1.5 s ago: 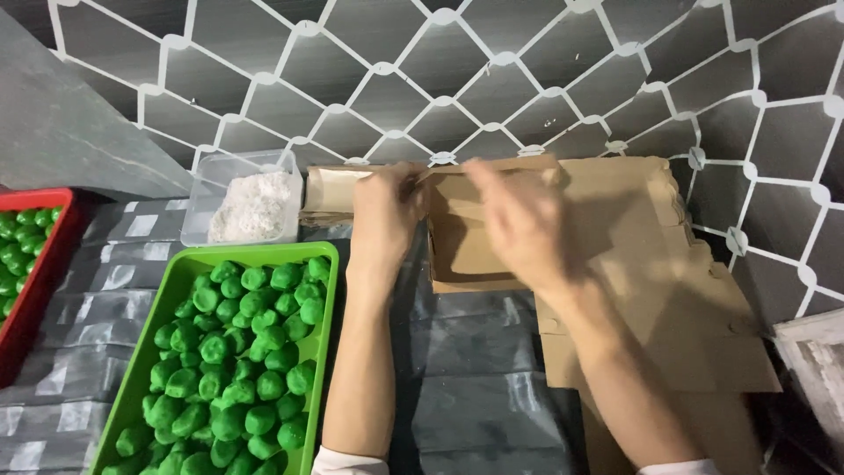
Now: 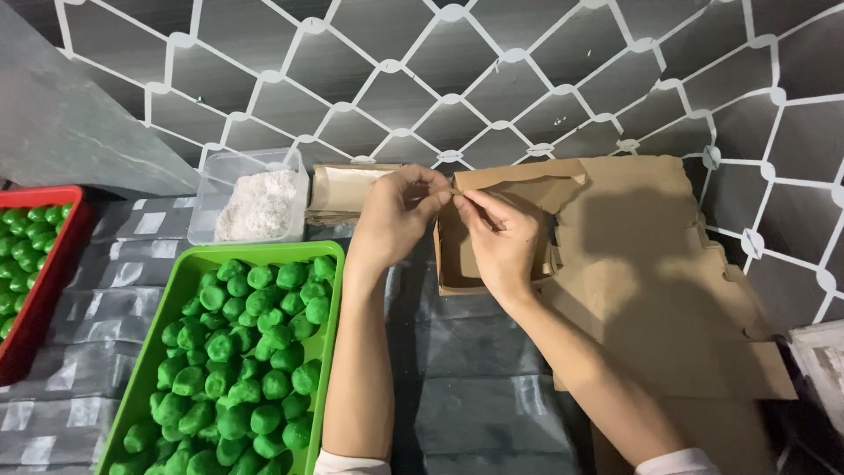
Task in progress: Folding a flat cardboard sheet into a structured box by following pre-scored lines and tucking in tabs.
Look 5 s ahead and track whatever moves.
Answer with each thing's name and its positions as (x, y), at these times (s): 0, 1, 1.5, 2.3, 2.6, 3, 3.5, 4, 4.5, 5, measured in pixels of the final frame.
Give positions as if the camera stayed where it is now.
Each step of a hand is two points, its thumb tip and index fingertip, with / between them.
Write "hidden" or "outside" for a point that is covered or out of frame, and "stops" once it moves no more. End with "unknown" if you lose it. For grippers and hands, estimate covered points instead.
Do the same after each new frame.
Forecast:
left hand: (451, 195)/(450, 186) (452, 194)/(464, 189) (450, 187)/(449, 166) (436, 185)/(445, 164) (437, 185)/(445, 164) (436, 182)/(448, 159) (441, 209)/(432, 202) (433, 208)/(432, 198) (444, 222)/(434, 197) (431, 231)/(418, 201)
right hand: (455, 201)/(459, 192) (460, 196)/(463, 193) (469, 202)/(459, 182) (565, 186)/(550, 150) (573, 181)/(555, 135) (571, 187)/(555, 141) (543, 205)/(552, 206) (544, 207)/(547, 210) (531, 209)/(549, 211) (533, 235)/(553, 231)

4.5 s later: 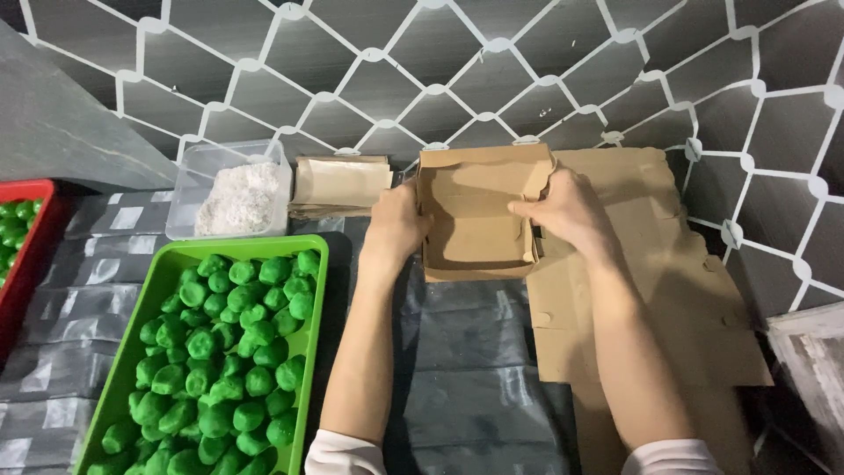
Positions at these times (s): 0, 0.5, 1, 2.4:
left hand: (429, 216)/(419, 190) (417, 224)/(403, 194) (374, 175)/(362, 167) (384, 158)/(387, 143)
right hand: (516, 202)/(534, 203) (518, 228)/(537, 223) (519, 189)/(524, 183) (528, 182)/(542, 137)

